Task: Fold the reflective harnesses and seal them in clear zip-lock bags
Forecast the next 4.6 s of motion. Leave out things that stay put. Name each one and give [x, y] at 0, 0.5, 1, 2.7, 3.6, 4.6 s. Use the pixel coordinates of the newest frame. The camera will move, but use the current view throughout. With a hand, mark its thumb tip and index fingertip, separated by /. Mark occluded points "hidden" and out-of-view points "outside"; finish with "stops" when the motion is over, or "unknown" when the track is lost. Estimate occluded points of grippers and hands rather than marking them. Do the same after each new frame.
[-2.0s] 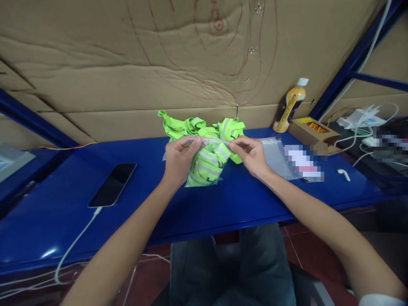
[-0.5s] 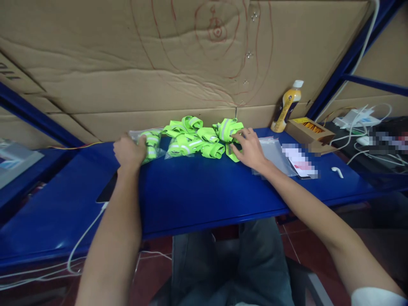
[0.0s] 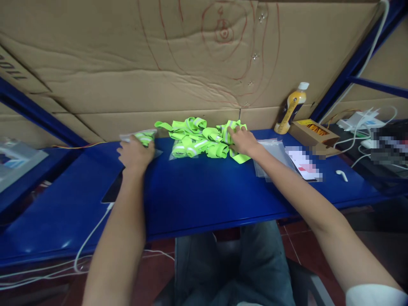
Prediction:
bagged green reflective harness: [144, 139] [155, 138] [144, 147] stops
green reflective harness with black buckle: [233, 136] [237, 134] [235, 106] [241, 97] [196, 135] [228, 130]
left hand: [160, 141]/[137, 138] [160, 130]/[147, 132] [241, 98]/[233, 76] [203, 104]/[202, 96] [173, 70]/[171, 78] [218, 119]/[227, 109]
right hand: [231, 146]/[229, 128] [238, 124]/[239, 126] [231, 67]/[255, 87] [250, 45]/[260, 77] [204, 143]/[204, 130] [227, 113]/[235, 104]

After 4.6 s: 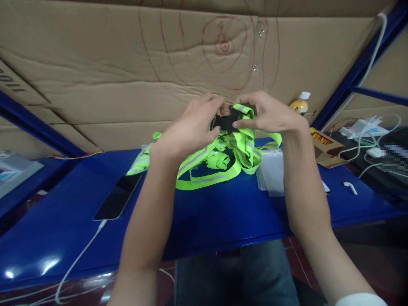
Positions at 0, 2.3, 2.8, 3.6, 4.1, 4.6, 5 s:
green reflective harness with black buckle: [229, 144] [204, 161] [211, 151] [213, 150] [202, 147] [211, 147] [213, 147]
left hand: [219, 130]/[228, 120] [155, 45]/[154, 62] [212, 122]/[211, 116] unknown
right hand: [228, 125]/[237, 115] [253, 78]/[253, 83] [230, 118]/[225, 113] [223, 123]/[224, 121] [217, 121]/[208, 100] [220, 114]/[217, 116] [228, 136]/[214, 114]

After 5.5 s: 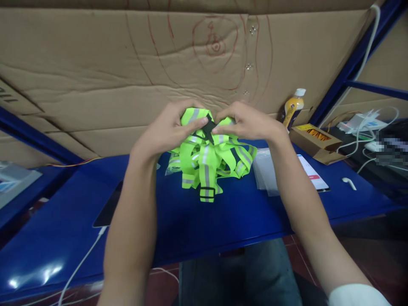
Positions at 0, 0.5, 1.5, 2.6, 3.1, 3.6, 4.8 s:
green reflective harness with black buckle: [209, 149] [201, 149] [206, 138] [202, 138] [204, 134] [218, 163] [219, 171]
left hand: [213, 121]/[210, 116] [194, 102]/[185, 110] [195, 91]/[199, 108] unknown
right hand: [209, 134]/[224, 133] [220, 136]/[228, 122] [213, 116]/[199, 113] [202, 124]/[205, 116] [211, 140]/[204, 109] [223, 159]/[227, 154] [222, 177]/[225, 169]

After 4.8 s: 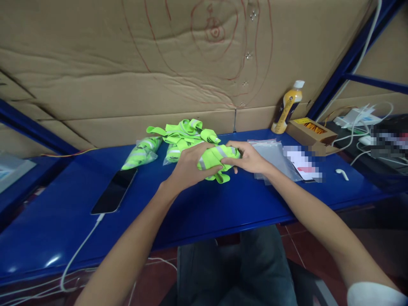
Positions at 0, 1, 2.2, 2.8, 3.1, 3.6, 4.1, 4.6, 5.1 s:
left hand: [222, 165]/[217, 150] [218, 164]/[212, 150] [224, 167]/[218, 149] [217, 157]/[212, 155] [222, 169]/[224, 157] [230, 162]/[227, 148] [222, 156]/[222, 152] [229, 157]/[231, 146] [221, 154]/[226, 146]
right hand: [220, 165]/[223, 158] [216, 165]/[217, 155] [223, 165]/[229, 165] [225, 166]/[214, 145] [227, 173]/[219, 152] [227, 144]/[227, 158] [221, 145]/[219, 144] [229, 146]/[226, 150] [219, 153]/[212, 145]

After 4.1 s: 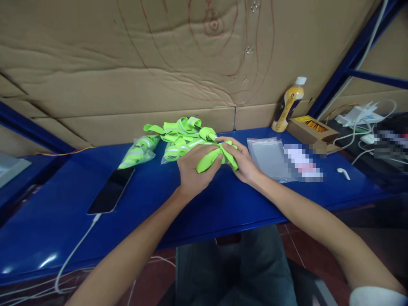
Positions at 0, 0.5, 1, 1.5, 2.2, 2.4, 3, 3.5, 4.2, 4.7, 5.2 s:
green reflective harness with black buckle: [217, 158] [221, 161] [219, 161] [218, 159] [229, 142] [268, 107] [266, 114] [267, 117] [253, 128] [245, 145] [249, 136]
clear zip-lock bag: hidden hidden hidden hidden hidden hidden [258, 166] [236, 148] [207, 164] [208, 162] [204, 187]
stack of clear zip-lock bags: [271, 159] [271, 159] [271, 159] [271, 159] [271, 159] [271, 159] [265, 165] [253, 161] stops
left hand: [221, 155]/[220, 150] [228, 156]/[230, 144] [220, 152]/[225, 145] [217, 150]/[226, 138] [199, 136]/[215, 135] [255, 166]/[256, 160] [264, 187]/[253, 161] [229, 156]/[236, 143] [207, 150]/[200, 163] [206, 139]/[193, 160] [211, 157]/[206, 145]
right hand: [220, 144]/[218, 142] [228, 144]/[225, 148] [218, 151]/[211, 144] [214, 159]/[213, 142] [229, 140]/[231, 130] [270, 103]/[269, 102] [266, 112]/[269, 105] [268, 115]/[267, 108] [253, 130]/[255, 119] [245, 148]/[240, 137] [246, 139]/[247, 127]

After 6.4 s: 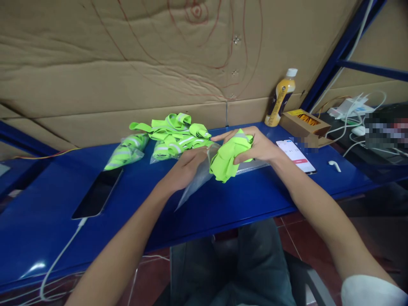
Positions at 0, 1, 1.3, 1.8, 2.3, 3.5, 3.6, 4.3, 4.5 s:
green reflective harness with black buckle: [229, 155] [224, 155] [222, 162] [228, 169] [242, 138] [222, 150] [222, 149] [216, 151] [217, 150]
clear zip-lock bag: [198, 177] [199, 180] [192, 176] [191, 167] [195, 146] [181, 159] [175, 160] [177, 164] [175, 166]
left hand: [210, 151]/[214, 163] [211, 149]/[208, 163] [210, 146]/[214, 156] [194, 137]/[196, 151] [210, 161]/[203, 126] [214, 167]/[208, 146] [214, 166]/[208, 145] [213, 166]/[205, 145] [216, 163]/[207, 140]
right hand: [235, 168]/[223, 146] [221, 168]/[215, 147] [221, 174]/[215, 154] [235, 182]/[220, 161] [243, 155]/[236, 133] [217, 155]/[219, 141] [215, 153]/[221, 142] [212, 172]/[217, 148] [209, 165]/[217, 148]

